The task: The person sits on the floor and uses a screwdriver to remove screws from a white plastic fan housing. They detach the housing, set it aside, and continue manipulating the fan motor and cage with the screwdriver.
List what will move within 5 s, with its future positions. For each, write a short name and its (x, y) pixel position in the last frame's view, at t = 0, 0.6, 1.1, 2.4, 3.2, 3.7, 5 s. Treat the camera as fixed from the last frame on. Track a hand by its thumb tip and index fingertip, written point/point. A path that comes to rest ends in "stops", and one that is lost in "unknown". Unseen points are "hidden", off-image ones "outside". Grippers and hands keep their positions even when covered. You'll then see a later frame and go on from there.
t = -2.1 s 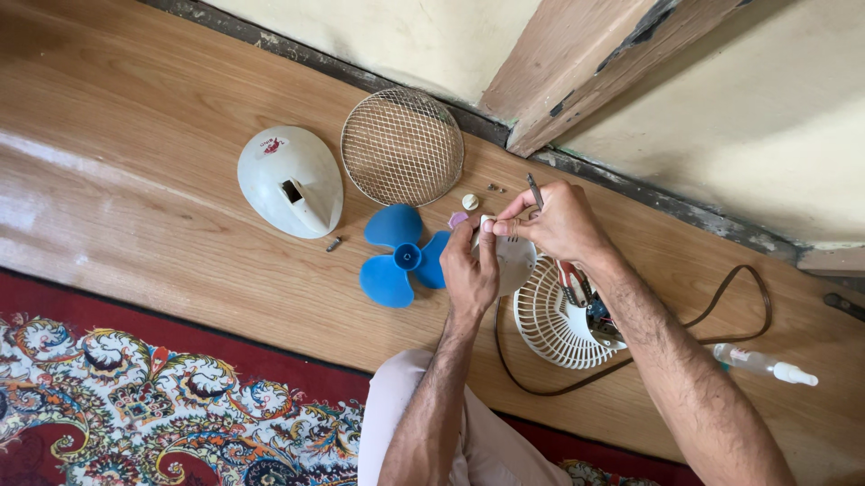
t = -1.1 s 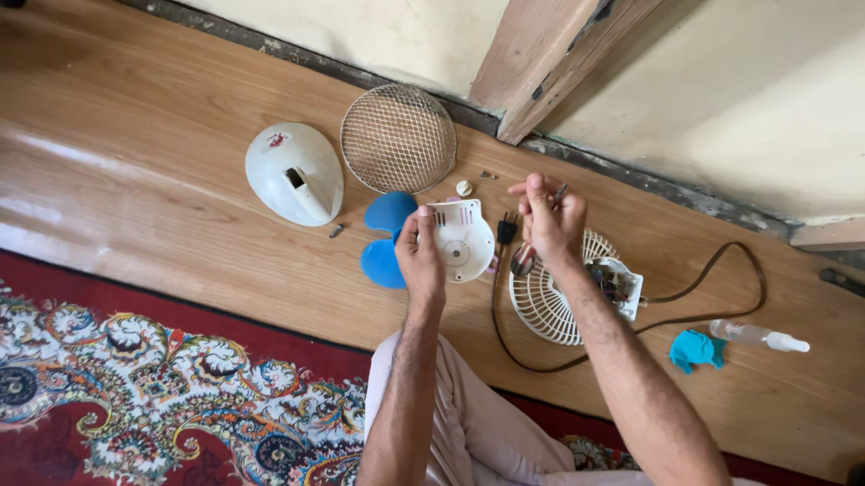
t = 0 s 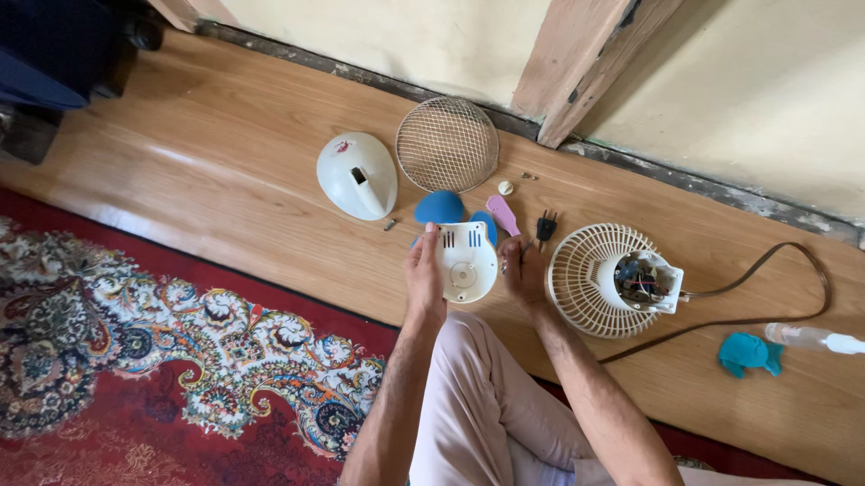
white plastic motor housing cover: (465, 262) (490, 291) (541, 302) (683, 398) (728, 416) (725, 414) (644, 376)
screwdriver: (522, 251) (538, 266) (541, 341) (768, 368) (803, 395) (799, 373) (708, 355)
left hand: (429, 229)/(447, 232) (446, 252)/(471, 260) (467, 283)/(508, 277) (655, 340)/(658, 309) (730, 381)/(753, 357) (724, 380)/(748, 363) (658, 333)/(654, 323)
right hand: (512, 244)/(506, 253) (509, 278)/(517, 259) (534, 365)/(538, 343) (712, 379)/(709, 366) (752, 380)/(763, 357) (730, 371)/(738, 350) (759, 390)/(714, 340)

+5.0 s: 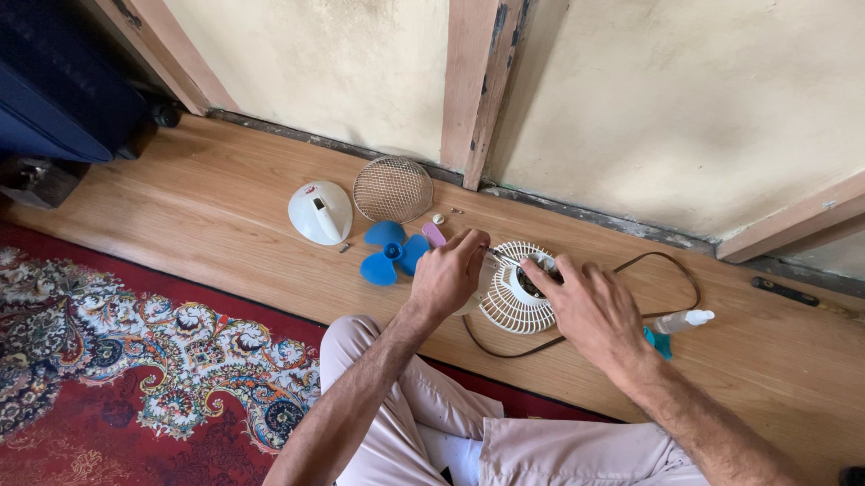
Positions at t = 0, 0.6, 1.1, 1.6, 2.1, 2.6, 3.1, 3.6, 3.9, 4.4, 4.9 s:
left hand: (483, 248)/(481, 244) (483, 255)/(487, 244) (482, 250)/(485, 241) (481, 252)/(482, 244) (482, 258)/(485, 246) (481, 255)/(484, 246) (484, 256)/(488, 223) (488, 257)/(490, 235) (490, 256)/(488, 236) (487, 254)/(487, 234) (481, 253)/(481, 238)
right hand: (563, 295)/(527, 260) (565, 291)/(535, 256) (559, 289)/(551, 256) (548, 289)/(544, 265) (531, 288)/(540, 261) (553, 293)/(547, 261) (549, 292)/(547, 262) (556, 288)/(546, 264) (563, 287)/(557, 255) (558, 271)/(549, 251) (533, 284)/(548, 286)

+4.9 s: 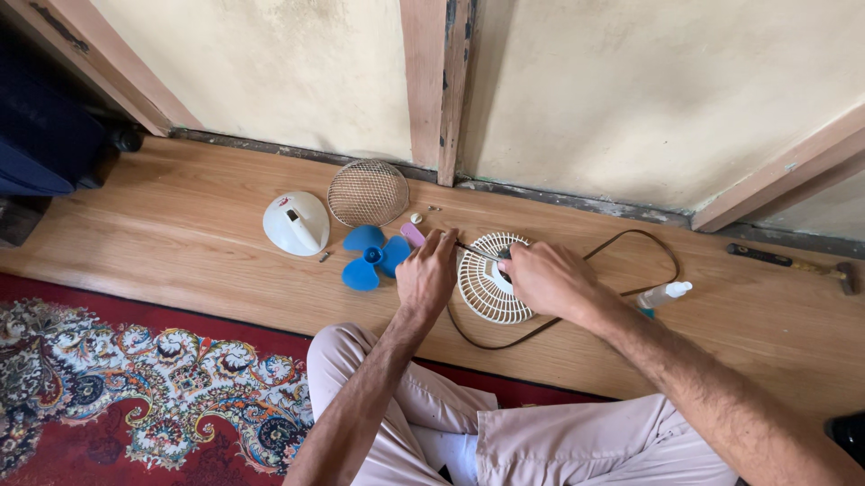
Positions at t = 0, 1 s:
right hand: (510, 270)/(524, 270) (538, 266)/(520, 239)

